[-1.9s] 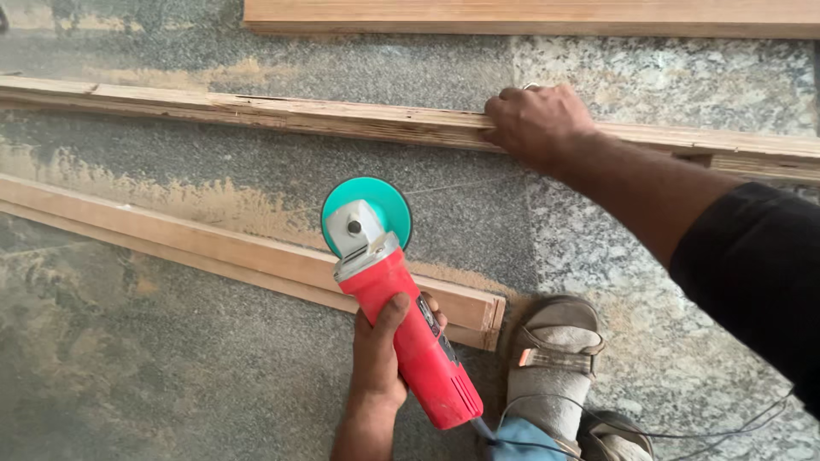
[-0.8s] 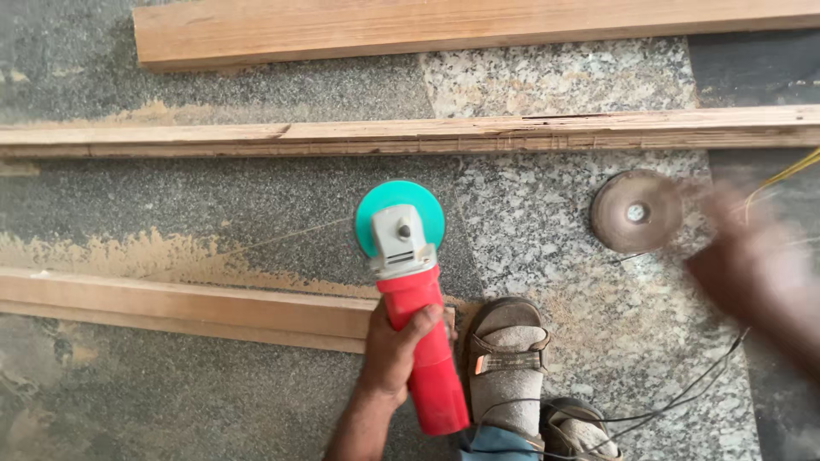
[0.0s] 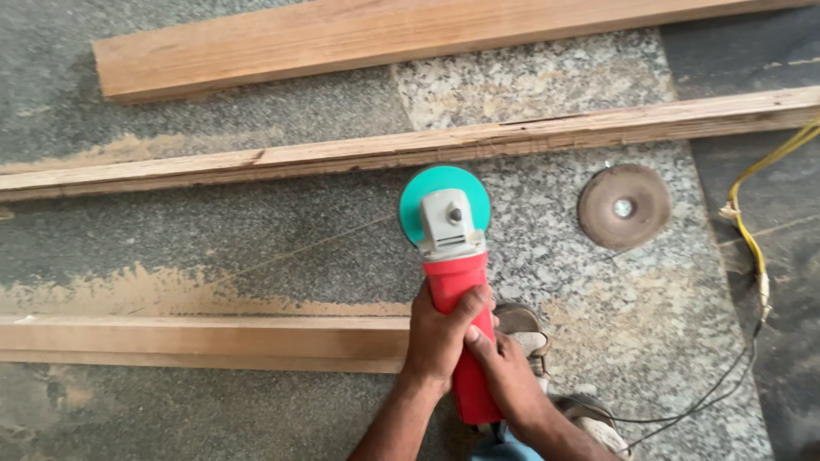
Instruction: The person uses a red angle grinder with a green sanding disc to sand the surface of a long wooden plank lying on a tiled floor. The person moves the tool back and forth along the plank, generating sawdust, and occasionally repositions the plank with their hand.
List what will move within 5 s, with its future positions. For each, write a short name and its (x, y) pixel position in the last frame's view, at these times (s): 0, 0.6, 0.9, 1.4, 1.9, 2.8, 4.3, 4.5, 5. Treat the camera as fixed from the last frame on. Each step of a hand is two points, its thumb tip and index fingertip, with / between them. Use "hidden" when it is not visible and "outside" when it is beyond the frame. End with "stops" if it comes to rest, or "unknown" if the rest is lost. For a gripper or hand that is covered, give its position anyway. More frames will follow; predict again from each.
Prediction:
left hand: (481, 288)/(475, 277) (438, 272)/(437, 266) (399, 266)/(404, 260) (382, 266)/(389, 257) (411, 267)/(416, 262) (375, 261)/(384, 256) (400, 261)/(406, 255) (414, 266)/(415, 255) (396, 261)/(402, 257)
right hand: (474, 330)/(459, 347) (434, 311)/(422, 329) (398, 308)/(396, 323) (384, 307)/(392, 330) (410, 307)/(405, 325) (380, 306)/(386, 327) (401, 306)/(405, 329) (412, 307)/(413, 325) (399, 306)/(402, 324)

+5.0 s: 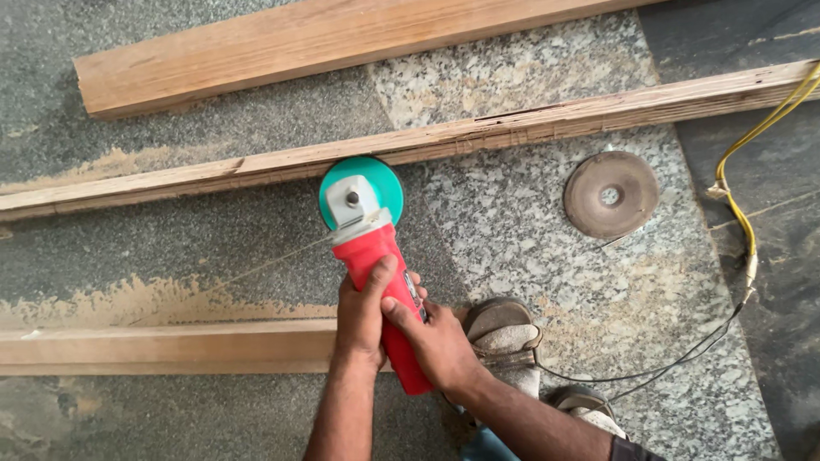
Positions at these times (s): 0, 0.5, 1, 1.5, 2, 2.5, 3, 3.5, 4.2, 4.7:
left hand: (385, 259)/(392, 255) (438, 267)/(441, 262) (457, 267)/(458, 265) (488, 266)/(485, 262) (431, 263)/(432, 258) (389, 264)/(395, 257) (409, 264)/(414, 261) (469, 265)/(468, 262) (512, 263)/(507, 260) (546, 260)/(536, 255)
right hand: (390, 303)/(397, 321) (432, 309)/(424, 327) (451, 310)/(442, 328) (478, 307)/(462, 329) (428, 304)/(419, 327) (394, 307)/(403, 327) (410, 312)/(410, 324) (459, 309)/(451, 329) (498, 305)/(482, 329) (528, 301)/(505, 319)

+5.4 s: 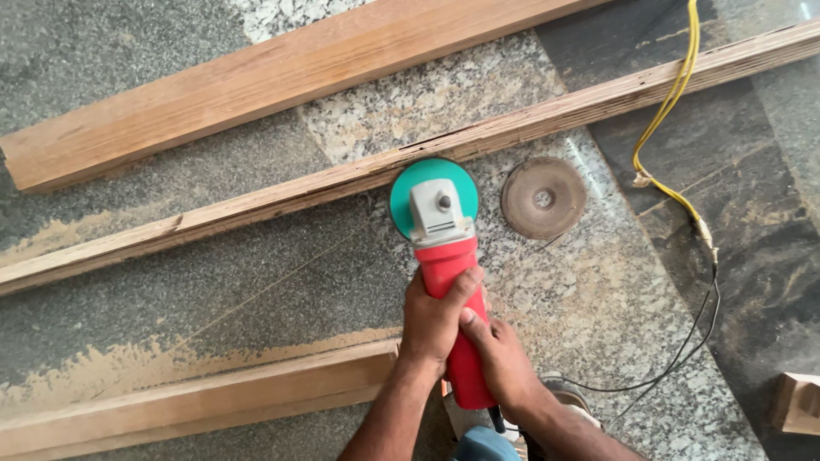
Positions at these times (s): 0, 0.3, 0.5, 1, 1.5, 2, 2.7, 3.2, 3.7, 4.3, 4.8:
left hand: (474, 271)/(468, 264) (414, 274)/(415, 272) (405, 274)/(409, 274) (439, 275)/(436, 270) (415, 279)/(414, 271) (409, 278)/(410, 275) (452, 271)/(452, 268) (517, 263)/(505, 251) (617, 257)/(593, 241) (569, 262)/(549, 251) (532, 263)/(516, 248)
right hand: (467, 311)/(450, 336) (417, 318)/(415, 340) (410, 321)/(410, 343) (434, 316)/(421, 332) (412, 320)/(406, 335) (410, 324)/(406, 337) (449, 314)/(438, 338) (502, 300)/(477, 327) (578, 290)/(534, 303) (539, 299)/(506, 315) (515, 304)/(487, 322)

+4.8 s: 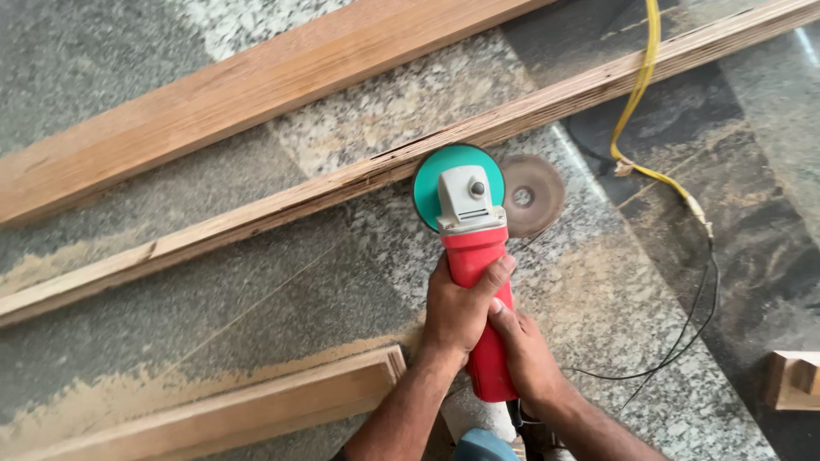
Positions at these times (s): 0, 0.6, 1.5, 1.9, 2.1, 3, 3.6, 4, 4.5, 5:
left hand: (508, 260)/(494, 246) (512, 261)/(499, 250) (436, 280)/(431, 270) (397, 277)/(401, 274) (435, 274)/(435, 270) (572, 244)/(552, 231) (543, 247)/(530, 240) (500, 258)/(493, 252) (470, 269)/(461, 264) (372, 297)/(379, 291)
right hand: (497, 302)/(472, 321) (499, 300)/(473, 320) (436, 320)/(423, 323) (406, 322)/(409, 342) (436, 316)/(430, 334) (546, 283)/(510, 303) (524, 288)/(493, 315) (490, 300)/(468, 326) (464, 312)/(446, 337) (387, 338)/(401, 345)

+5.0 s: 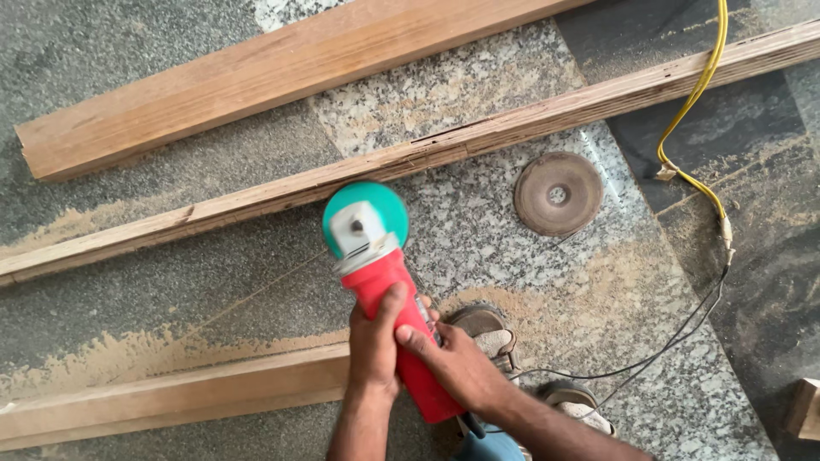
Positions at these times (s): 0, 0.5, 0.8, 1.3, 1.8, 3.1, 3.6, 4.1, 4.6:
long narrow plywood plank: (443, 147) (466, 135) (418, 150) (297, 195) stops
yellow and black power cable: (726, 234) (726, 234) (726, 234) (655, 211) (753, 249) stops
left hand: (396, 288)/(403, 283) (341, 344)/(353, 329) (336, 363)/(347, 347) (353, 341)/(364, 323) (463, 302)/(456, 294) (504, 266)/(495, 258) (573, 262)/(554, 250) (496, 256)/(494, 255) (549, 252)/(538, 246)
right hand: (408, 329)/(420, 338) (608, 105)/(612, 79) (570, 124)/(561, 102) (569, 188)/(568, 198) (478, 334)/(479, 337) (503, 299)/(478, 331) (560, 299)/(519, 309) (498, 293)/(471, 329) (546, 287)/(511, 315)

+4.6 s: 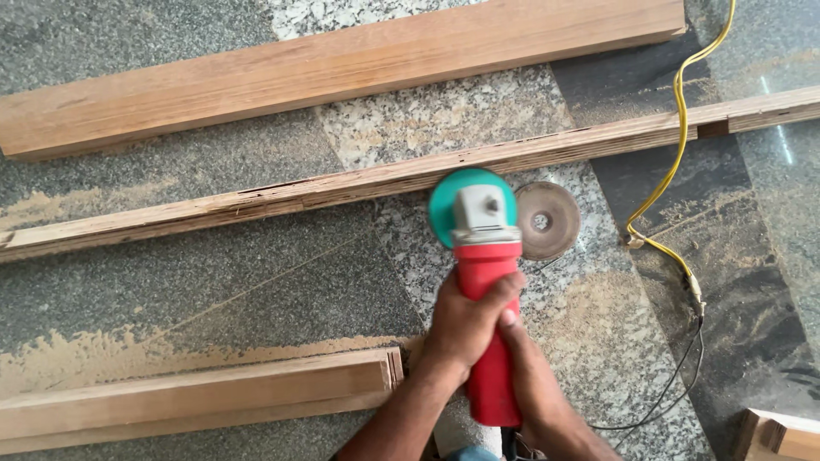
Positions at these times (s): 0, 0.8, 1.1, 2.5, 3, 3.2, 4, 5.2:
left hand: (516, 278)/(506, 271) (497, 281)/(486, 271) (461, 281)/(458, 278) (475, 282)/(470, 279) (553, 280)/(534, 270) (484, 281)/(470, 271) (235, 298)/(256, 299) (205, 407)/(235, 386)
right hand: (510, 312)/(475, 337) (491, 317)/(459, 337) (463, 317)/(443, 356) (472, 318)/(444, 355) (533, 310)/(492, 334) (477, 318)/(444, 340) (252, 339)/(274, 364) (323, 199)/(337, 188)

